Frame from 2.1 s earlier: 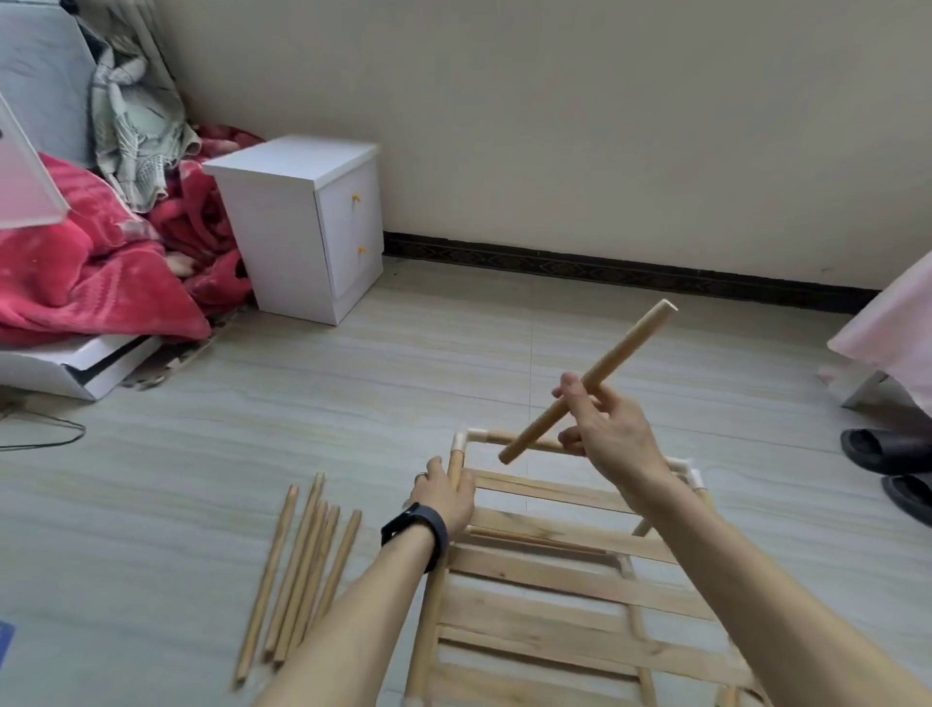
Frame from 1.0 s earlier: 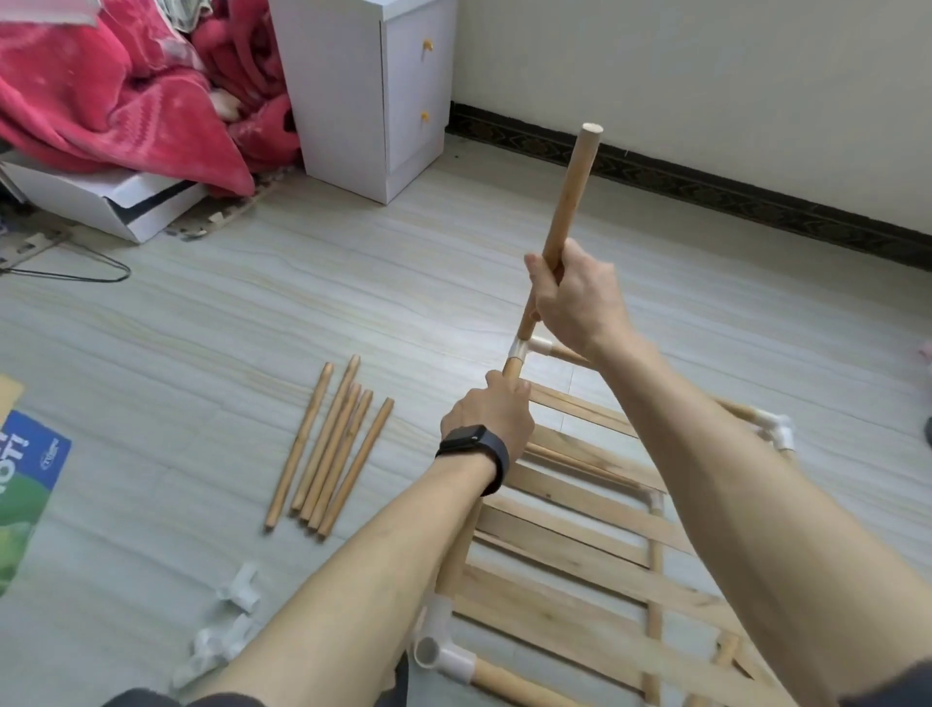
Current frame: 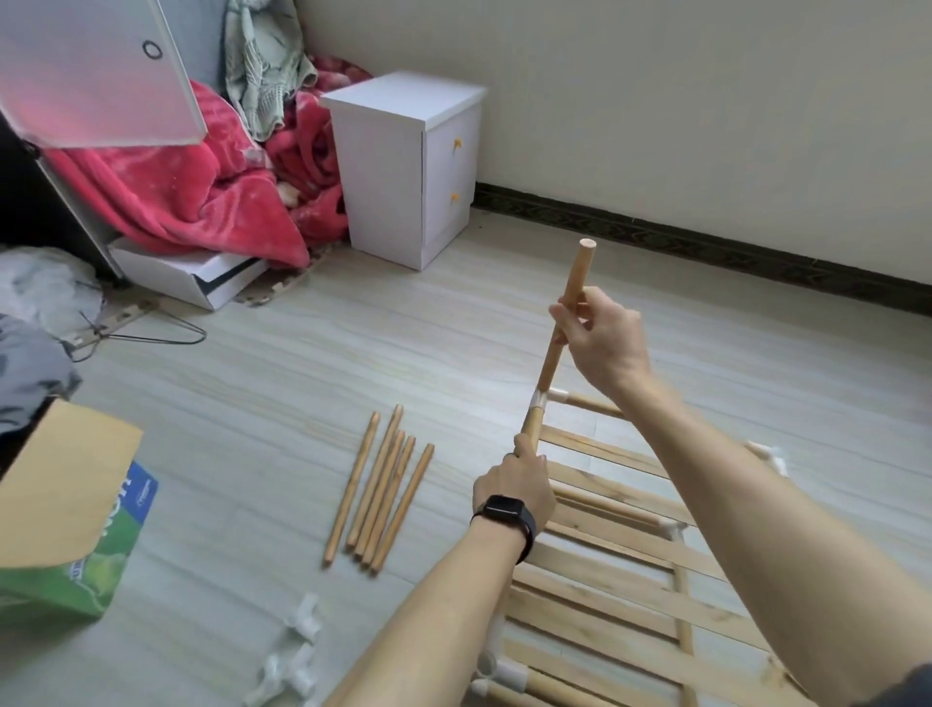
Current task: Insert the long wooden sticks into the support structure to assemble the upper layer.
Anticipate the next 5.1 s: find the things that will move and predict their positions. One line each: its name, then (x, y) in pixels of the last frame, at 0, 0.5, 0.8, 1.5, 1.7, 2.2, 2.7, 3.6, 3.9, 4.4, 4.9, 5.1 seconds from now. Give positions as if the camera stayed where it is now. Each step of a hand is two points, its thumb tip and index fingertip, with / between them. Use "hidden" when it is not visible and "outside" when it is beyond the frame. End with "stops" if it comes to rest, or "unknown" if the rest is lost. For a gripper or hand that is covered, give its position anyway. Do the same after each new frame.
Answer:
long wooden stick: (564, 318) (568, 319) (582, 300) stops
long wooden stick: (403, 509) (403, 509) (403, 509) (403, 509) (419, 499) (494, 427) (757, 536) outside (924, 404) (901, 405) stops
left hand: (539, 454)/(523, 446) (541, 453)/(527, 446) (544, 429)/(535, 431) (408, 532)/(393, 514) (411, 539)/(402, 533) (481, 457)/(494, 450) (728, 496)/(710, 517) (677, 499)/(663, 441) (675, 498)/(662, 441) (680, 505)/(660, 448) stops
right hand: (556, 303)/(561, 307) (561, 337)/(569, 332) (574, 479)/(588, 442) (573, 467)/(587, 433) (571, 469)/(588, 436) (566, 477)/(589, 432) (749, 518)/(758, 508) (901, 424)/(897, 437) (865, 398)/(871, 410) (844, 403)/(857, 413) stops

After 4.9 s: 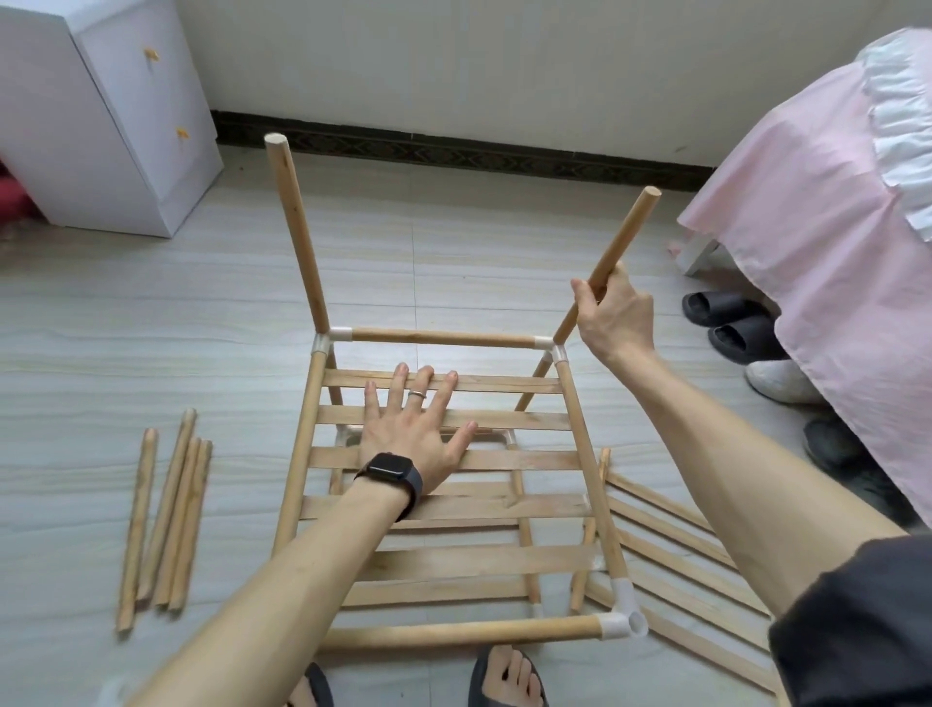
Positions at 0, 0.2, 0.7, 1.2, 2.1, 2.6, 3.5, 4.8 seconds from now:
long wooden stick: (604, 268) (603, 266) (559, 229) stops
long wooden stick: (191, 526) (191, 526) (191, 526) (191, 526) (192, 385) (495, 448) (464, 434) (319, 427)
left hand: (470, 418)/(449, 369) (471, 417)/(450, 369) (261, 398)/(253, 366) (193, 559)/(174, 553) (118, 394)/(116, 441) (330, 542)/(321, 483) (333, 508)/(327, 498) (256, 487)/(268, 456)
right hand: (577, 275)/(592, 282) (579, 275)/(593, 283) (373, 411)/(397, 377) (287, 438)/(291, 390) (289, 425)/(319, 339) (481, 454)/(490, 447) (416, 432)/(395, 463) (287, 501)/(312, 482)

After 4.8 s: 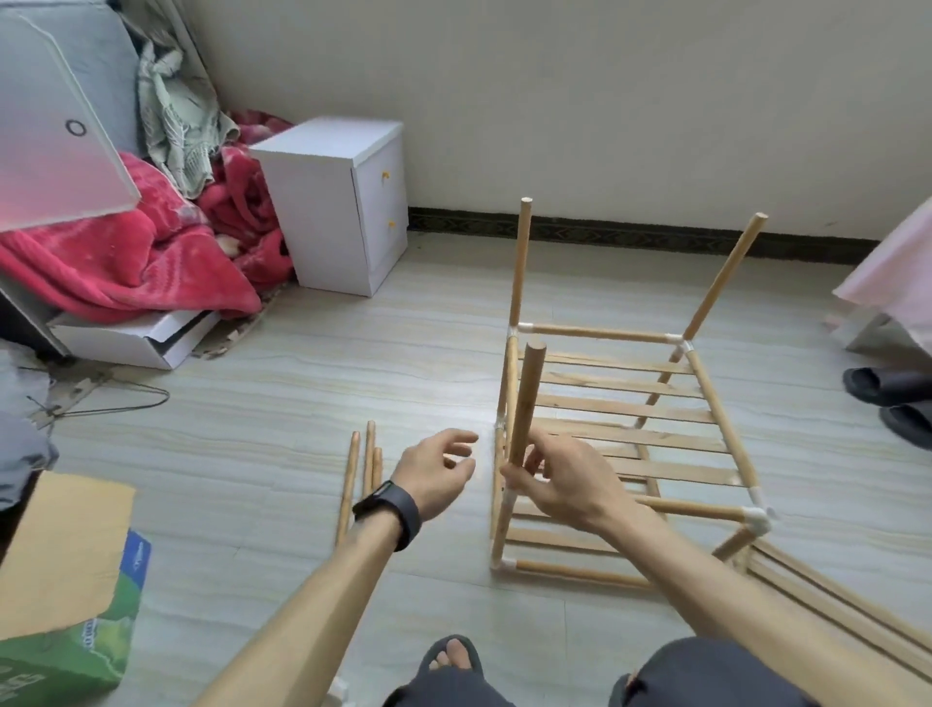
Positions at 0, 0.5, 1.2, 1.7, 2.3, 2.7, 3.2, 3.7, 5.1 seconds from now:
long wooden stick: (523, 420) (533, 413) (541, 413) (531, 404) stops
long wooden stick: (377, 474) (377, 474) (377, 474) (377, 474) (377, 474) (398, 487) (417, 313) (891, 300) (924, 440)
left hand: (475, 457)/(482, 438) (560, 348)/(546, 398) (566, 352)/(549, 401) (416, 483)/(406, 476) (396, 565)/(395, 554) (404, 537)/(403, 529) (337, 268)/(354, 283) (880, 202)/(850, 216) (754, 510)/(728, 507)
right hand: (502, 465)/(514, 459) (534, 498)/(550, 506) (531, 502)/(549, 501) (531, 443)/(532, 411) (528, 449)/(532, 411) (529, 449)/(532, 415) (594, 377)/(599, 372) (809, 337)/(822, 390) (820, 452)/(844, 487)

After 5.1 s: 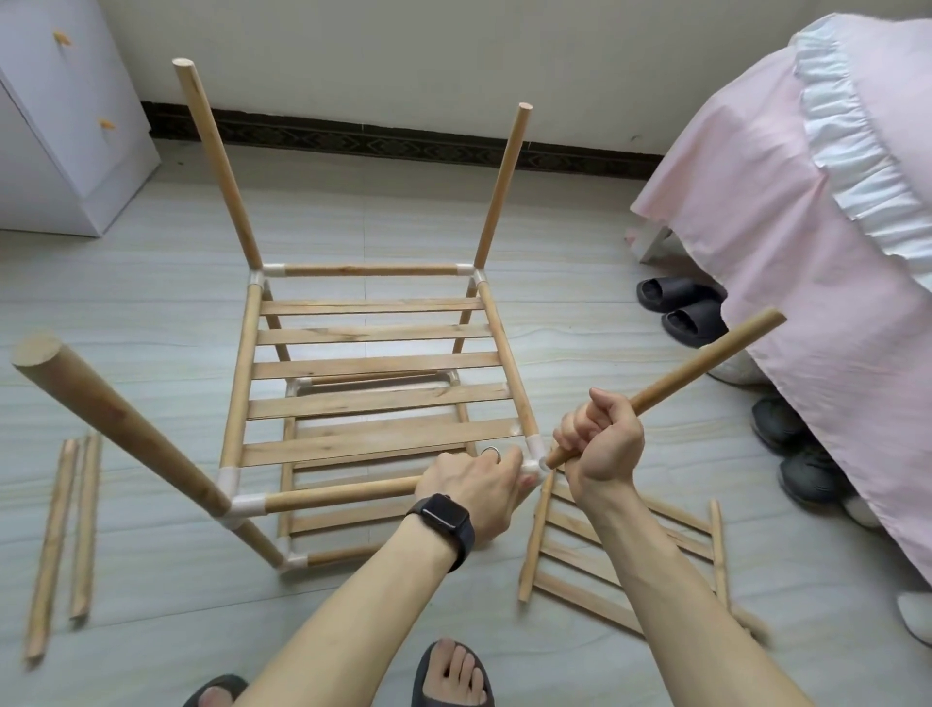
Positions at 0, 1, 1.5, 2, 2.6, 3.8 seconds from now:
long wooden stick: (131, 431) (131, 431) (131, 431) (131, 431) (117, 403) (82, 430)
long wooden stick: (663, 389) (593, 409) (601, 399) (599, 418) (582, 406) (613, 423)
left hand: (531, 467)/(509, 466) (525, 470)/(497, 465) (515, 469)/(497, 461) (183, 221)/(188, 224) (183, 343)/(164, 416) (48, 265)/(96, 365)
right hand: (587, 396)/(606, 432) (564, 358)/(592, 415) (564, 362)/(586, 411) (565, 352)/(572, 400) (553, 358)/(562, 404) (648, 294)/(604, 373)

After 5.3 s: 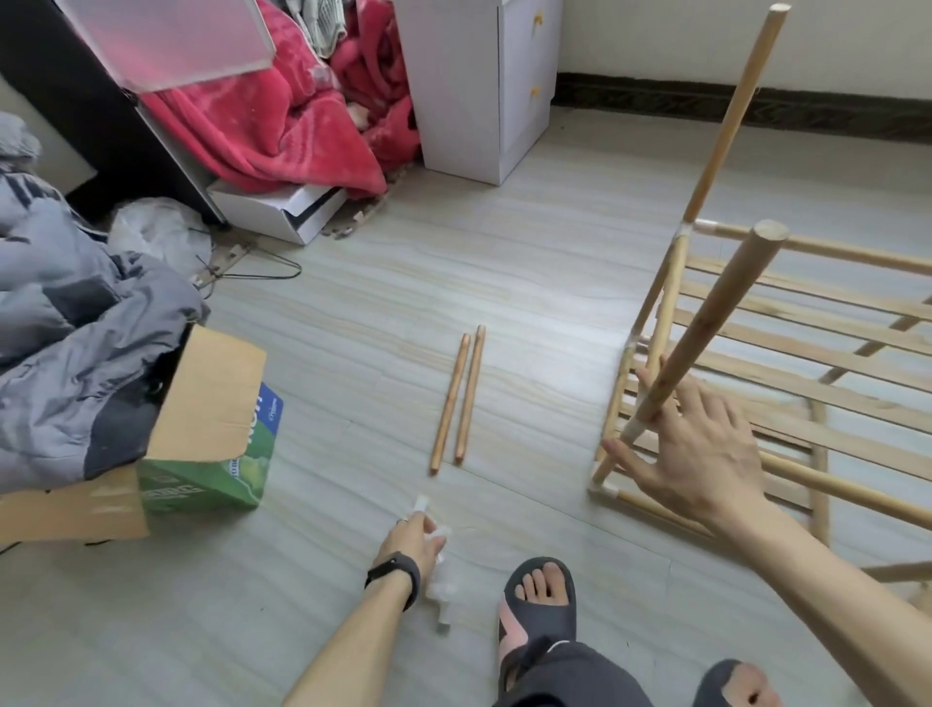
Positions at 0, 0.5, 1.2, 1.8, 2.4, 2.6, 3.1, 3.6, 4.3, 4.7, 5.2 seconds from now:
white plastic corner connector: (434, 545) (577, 238) outside (836, 201) (830, 165) (817, 176) (805, 205) (811, 196) stops
left hand: (440, 532)/(430, 532) (564, 245)/(567, 229) (899, 116)/(871, 108) (812, 37)/(770, 185) (832, 100)/(762, 160) (805, 131)/(823, 96) (774, 177)/(831, 178) (695, 203)/(710, 147) (476, 573)/(450, 540) (461, 547)/(448, 548) (671, 384)/(658, 401)
right hand: (606, 433)/(646, 367) (708, 417)/(744, 327) outside outside/(851, 155) (914, 176)/(852, 182) (895, 228)/(871, 227) (724, 430)/(735, 385) (712, 432)/(732, 386) (642, 447)/(665, 374) (641, 445)/(667, 372) (695, 443)/(696, 420)

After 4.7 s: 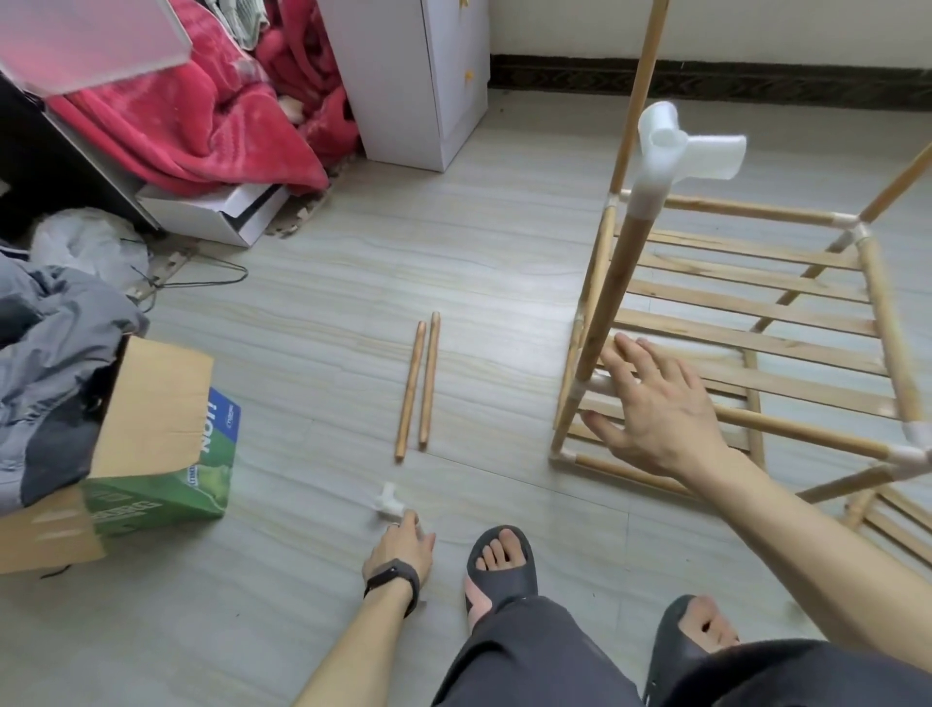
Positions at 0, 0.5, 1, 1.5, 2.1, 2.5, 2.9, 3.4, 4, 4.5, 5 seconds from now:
white plastic corner connector: hidden (578, 380) outside outside outside outside outside stops
white plastic corner connector: hidden (382, 559) (382, 559) (382, 559) (382, 559) (382, 559) (382, 559) (382, 559) (434, 549) (653, 439) outside
left hand: (430, 527)/(417, 530) (586, 342)/(578, 359) outside outside outside outside outside (493, 455)/(494, 455) (443, 548)/(445, 544) (601, 358)/(596, 392) (694, 322)/(713, 340)
right hand: (583, 407)/(600, 336) (623, 397)/(626, 378) outside outside outside outside outside (644, 419)/(666, 365) (587, 429)/(605, 361) (631, 381)/(628, 358) (779, 340)/(744, 336)

